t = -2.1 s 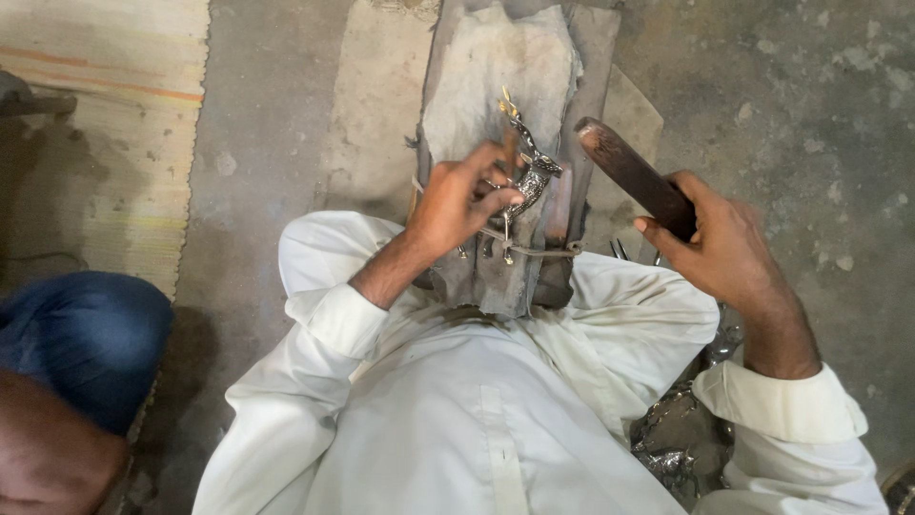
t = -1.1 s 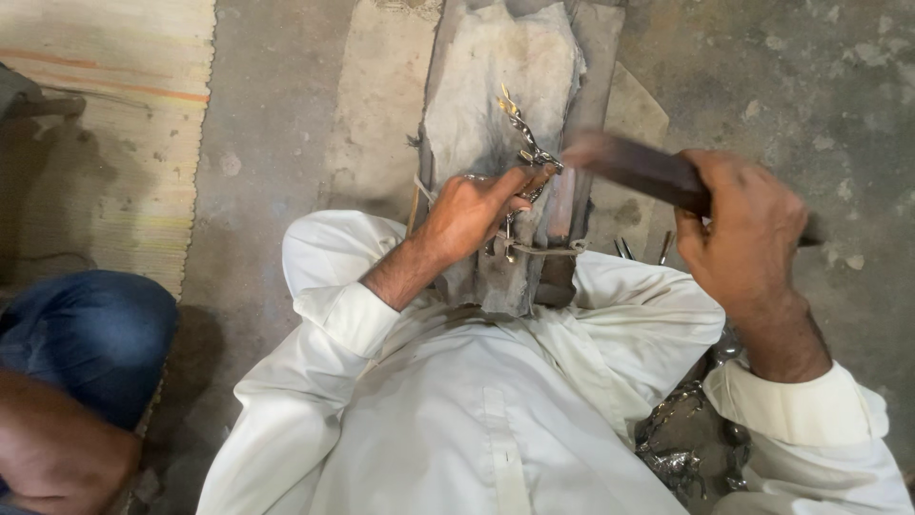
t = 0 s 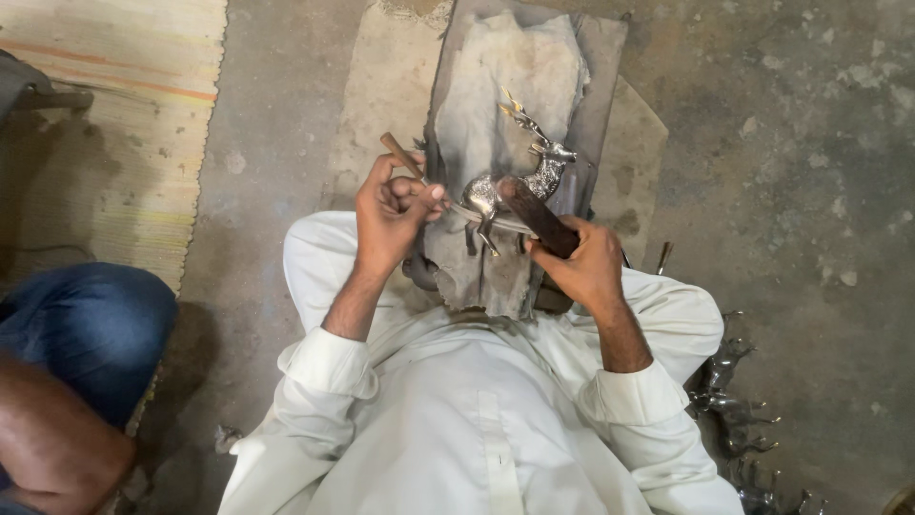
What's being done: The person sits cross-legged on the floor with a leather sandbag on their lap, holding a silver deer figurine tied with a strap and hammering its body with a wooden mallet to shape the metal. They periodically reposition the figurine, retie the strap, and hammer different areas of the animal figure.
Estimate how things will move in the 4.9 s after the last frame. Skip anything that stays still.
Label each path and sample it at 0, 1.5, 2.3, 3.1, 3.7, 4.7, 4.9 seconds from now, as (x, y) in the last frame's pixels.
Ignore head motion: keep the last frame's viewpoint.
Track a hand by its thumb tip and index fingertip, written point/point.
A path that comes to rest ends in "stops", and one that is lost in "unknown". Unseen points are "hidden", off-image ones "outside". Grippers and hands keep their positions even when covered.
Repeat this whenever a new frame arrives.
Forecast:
dark wooden mallet stick: (543, 223) (701, 171) (694, 200) (692, 208) (696, 208) (671, 205) (670, 194)
small metal chisel: (407, 163) (552, 179) (551, 186) (544, 190) (536, 193) (518, 199) (513, 195)
left hand: (438, 189)/(421, 161) (541, 200)/(542, 171) (517, 201)/(542, 176) (506, 207)/(537, 180) (502, 204)/(542, 179) (497, 209)/(518, 187) (491, 206)/(517, 183)
right hand: (532, 247)/(550, 238) (696, 185)/(713, 166) (693, 216)/(701, 193) (691, 224)/(696, 199) (700, 218)/(694, 196) (678, 215)/(673, 193) (673, 210)/(672, 189)

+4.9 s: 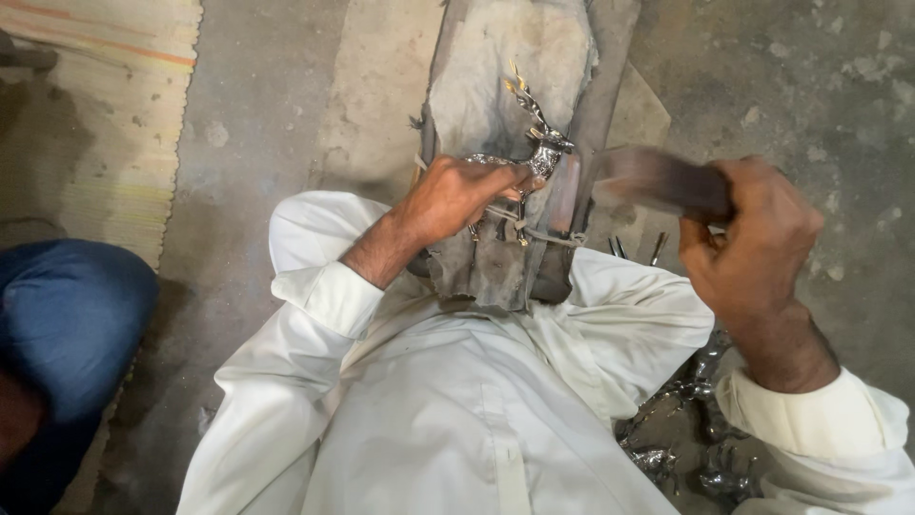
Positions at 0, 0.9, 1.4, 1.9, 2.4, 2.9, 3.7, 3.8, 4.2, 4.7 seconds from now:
dark wooden mallet stick: (693, 190) (683, 195) (700, 193) (681, 186) (676, 157) (679, 132) (664, 143) (650, 152) (632, 171) (688, 192)
small metal chisel: (520, 183) (511, 191) (504, 182) (504, 177) (507, 170) (507, 161) (470, 141) (442, 110) (531, 143) (554, 169)
left hand: (496, 194)/(527, 171) (485, 194)/(514, 173) (478, 189)/(508, 169) (476, 191)/(507, 169) (492, 188)/(499, 163) (497, 186)/(491, 162) (481, 162)/(474, 138) (472, 145)/(456, 121) (523, 180)/(525, 144) (523, 191)/(540, 166)
right hand: (695, 207)/(698, 185) (693, 200)/(689, 177) (685, 198)/(677, 177) (675, 187)/(675, 170) (669, 176)/(677, 156) (653, 162)/(682, 132) (658, 152)/(661, 121) (650, 169)/(655, 136) (617, 209)/(642, 183) (687, 210)/(700, 178)

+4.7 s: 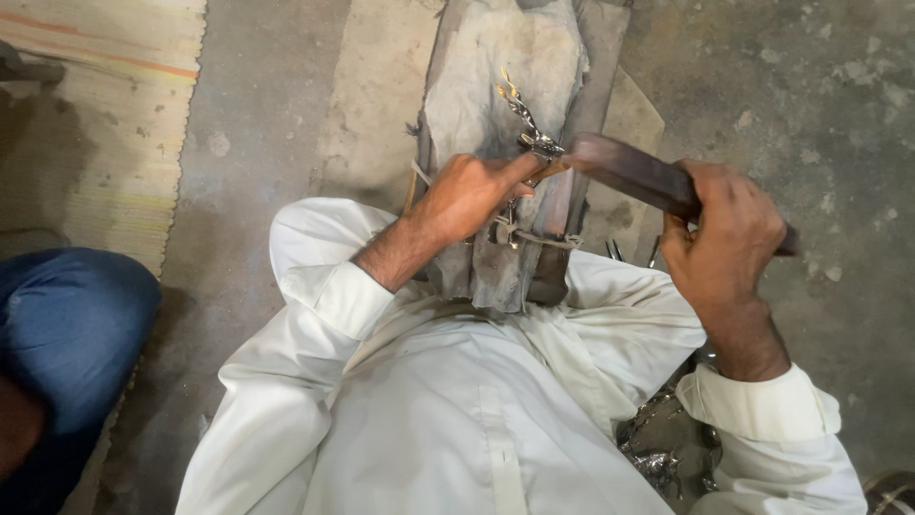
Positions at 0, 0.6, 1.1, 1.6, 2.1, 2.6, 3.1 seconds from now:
dark wooden mallet stick: (675, 190) (696, 181) (701, 178) (673, 203) stops
small metal chisel: (546, 170) (545, 169) (538, 171) (530, 179) (524, 180) (514, 183) (507, 182)
left hand: (517, 192)/(532, 167) (506, 189)/(536, 162) (506, 187)/(539, 157) (503, 190)/(538, 161) (493, 190)/(527, 167) (495, 193)/(515, 173) (485, 190)/(512, 169)
right hand: (675, 208)/(686, 176) (671, 199)/(697, 187) (668, 205)/(704, 185) (673, 215)/(676, 186) (669, 217)/(672, 186) stops

